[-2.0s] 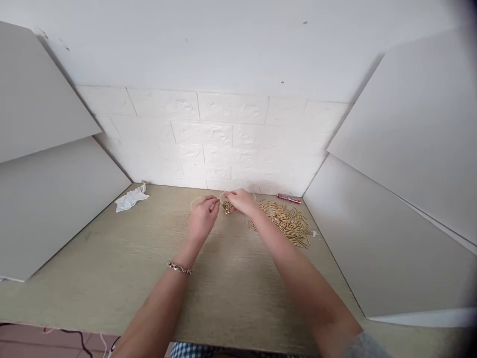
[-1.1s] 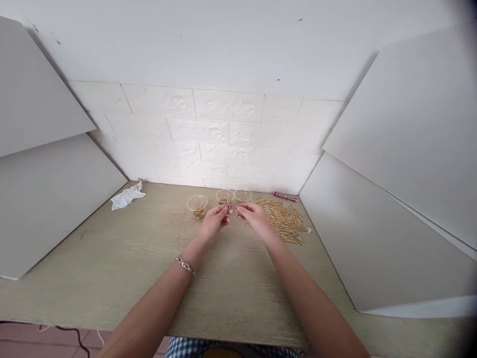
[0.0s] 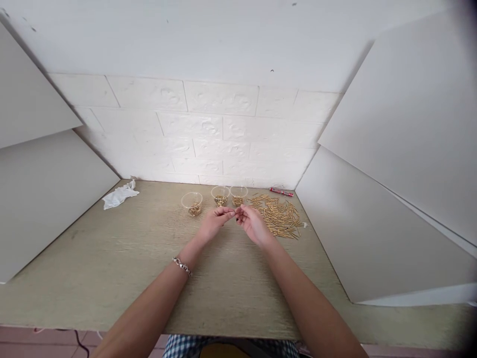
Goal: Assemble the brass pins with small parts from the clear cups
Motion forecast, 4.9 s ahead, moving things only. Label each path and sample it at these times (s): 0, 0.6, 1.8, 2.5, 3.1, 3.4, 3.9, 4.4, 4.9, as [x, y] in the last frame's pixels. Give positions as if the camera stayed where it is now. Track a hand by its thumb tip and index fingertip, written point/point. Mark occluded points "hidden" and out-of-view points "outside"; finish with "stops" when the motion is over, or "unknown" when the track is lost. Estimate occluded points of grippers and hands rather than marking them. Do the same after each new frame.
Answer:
left hand: [236, 213]/[237, 214] [233, 210]/[234, 214] [234, 211]/[233, 212] [233, 207]/[230, 220] [233, 208]/[226, 221] [234, 207]/[227, 222] [234, 208]/[229, 222] [233, 208]/[230, 221] [232, 209]/[233, 220]
right hand: [241, 205]/[238, 211] [237, 208]/[232, 209] [234, 211]/[233, 212] [233, 211]/[232, 215] [235, 207]/[235, 220] stops

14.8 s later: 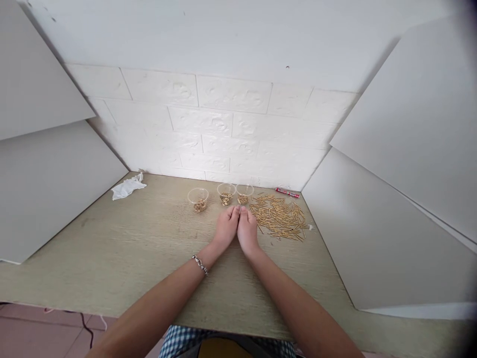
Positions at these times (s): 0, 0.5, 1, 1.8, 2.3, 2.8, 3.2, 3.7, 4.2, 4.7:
right hand: [243, 207]/[235, 214] [242, 206]/[234, 214] [242, 206]/[236, 214] [243, 206]/[240, 206] [244, 206]/[242, 205] [242, 207]/[239, 208] stops

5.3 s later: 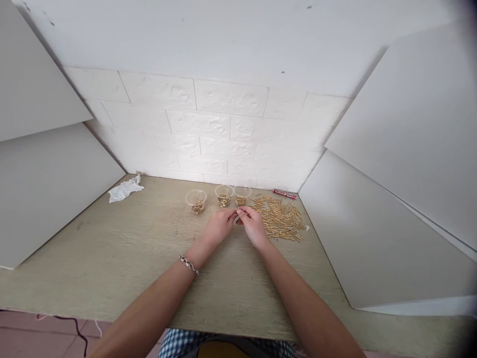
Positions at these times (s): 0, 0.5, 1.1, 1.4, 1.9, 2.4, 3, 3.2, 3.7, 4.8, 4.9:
left hand: [237, 215]/[238, 221] [235, 215]/[235, 220] [232, 217]/[234, 220] [236, 214]/[240, 216] [237, 212]/[241, 210] [237, 209]/[238, 210] [238, 210]/[238, 211] [236, 208]/[238, 210] [233, 203]/[229, 215] [234, 204]/[227, 219] [234, 203]/[227, 219]
right hand: [238, 210]/[235, 211] [237, 212]/[234, 214] [238, 212]/[234, 215] [239, 211]/[235, 213] [240, 207]/[235, 211] [230, 214]/[227, 214] [234, 212]/[233, 215] [234, 212]/[233, 215] [242, 206]/[242, 219] [237, 210]/[236, 219] [237, 210]/[236, 219]

